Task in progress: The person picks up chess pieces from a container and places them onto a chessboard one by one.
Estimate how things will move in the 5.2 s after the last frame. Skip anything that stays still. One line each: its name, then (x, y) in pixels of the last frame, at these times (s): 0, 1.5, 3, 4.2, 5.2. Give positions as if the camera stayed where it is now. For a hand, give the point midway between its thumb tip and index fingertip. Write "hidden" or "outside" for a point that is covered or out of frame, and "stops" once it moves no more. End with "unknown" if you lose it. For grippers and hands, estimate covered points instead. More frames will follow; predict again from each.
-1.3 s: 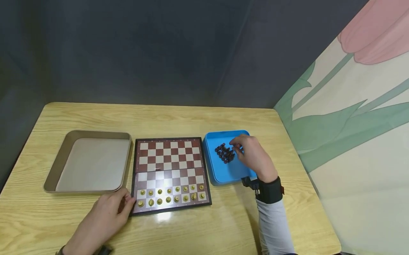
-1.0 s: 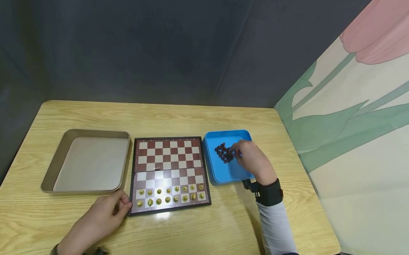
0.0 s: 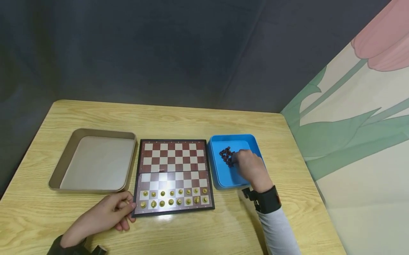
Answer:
right hand: (239, 162) (212, 145) (204, 146) (230, 151) (235, 164)

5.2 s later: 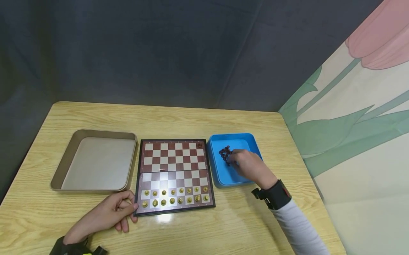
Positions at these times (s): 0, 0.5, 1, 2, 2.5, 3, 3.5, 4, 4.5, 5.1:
dark chess pawn: hidden hidden hidden (218, 151) (208, 148) (202, 150) stops
right hand: (234, 163) (236, 162) (235, 164) (224, 153) (212, 149) (206, 150) (204, 151) (204, 151) (207, 149) (223, 147)

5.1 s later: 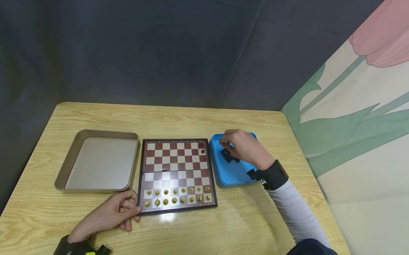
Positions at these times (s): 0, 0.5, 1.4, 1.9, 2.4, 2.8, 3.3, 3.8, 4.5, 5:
dark chess knight: hidden hidden hidden hidden hidden (236, 155) (237, 153) (227, 146) (207, 140) (196, 143)
right hand: (226, 147) (235, 151) (241, 158) (241, 158) (241, 157) (242, 157) (241, 154) (232, 147) (211, 141) (200, 141)

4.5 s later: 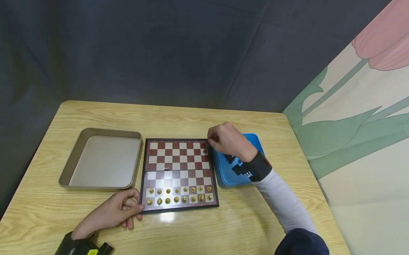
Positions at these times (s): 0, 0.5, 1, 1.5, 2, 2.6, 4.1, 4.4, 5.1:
dark chess knight: (209, 140) (198, 143) stops
right hand: (213, 141) (203, 141) (201, 143) (201, 143) (203, 142) (223, 141) (244, 159) (244, 159) (242, 156)

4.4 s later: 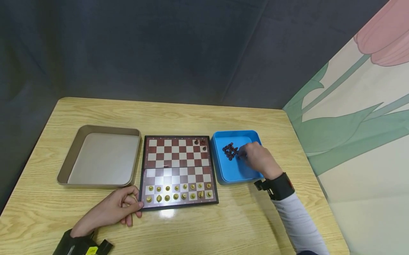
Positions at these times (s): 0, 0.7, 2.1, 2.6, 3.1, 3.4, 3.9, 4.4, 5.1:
dark chess pawn: (240, 154) (238, 152) (202, 145) (196, 147) stops
right hand: (245, 157) (242, 153) (208, 145) (202, 147) (201, 147) (201, 147) (201, 147) (205, 144) (233, 143)

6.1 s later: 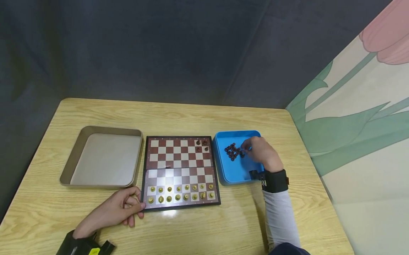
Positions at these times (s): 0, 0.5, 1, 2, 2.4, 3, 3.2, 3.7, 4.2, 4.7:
dark chess bishop: hidden hidden (242, 148) (242, 146) (235, 141) (218, 134) (211, 133) (198, 135) (192, 139) (192, 141)
right hand: (247, 150) (247, 150) (247, 150) (247, 144) (240, 138) (223, 132) (216, 130) (202, 132) (196, 136) (196, 138)

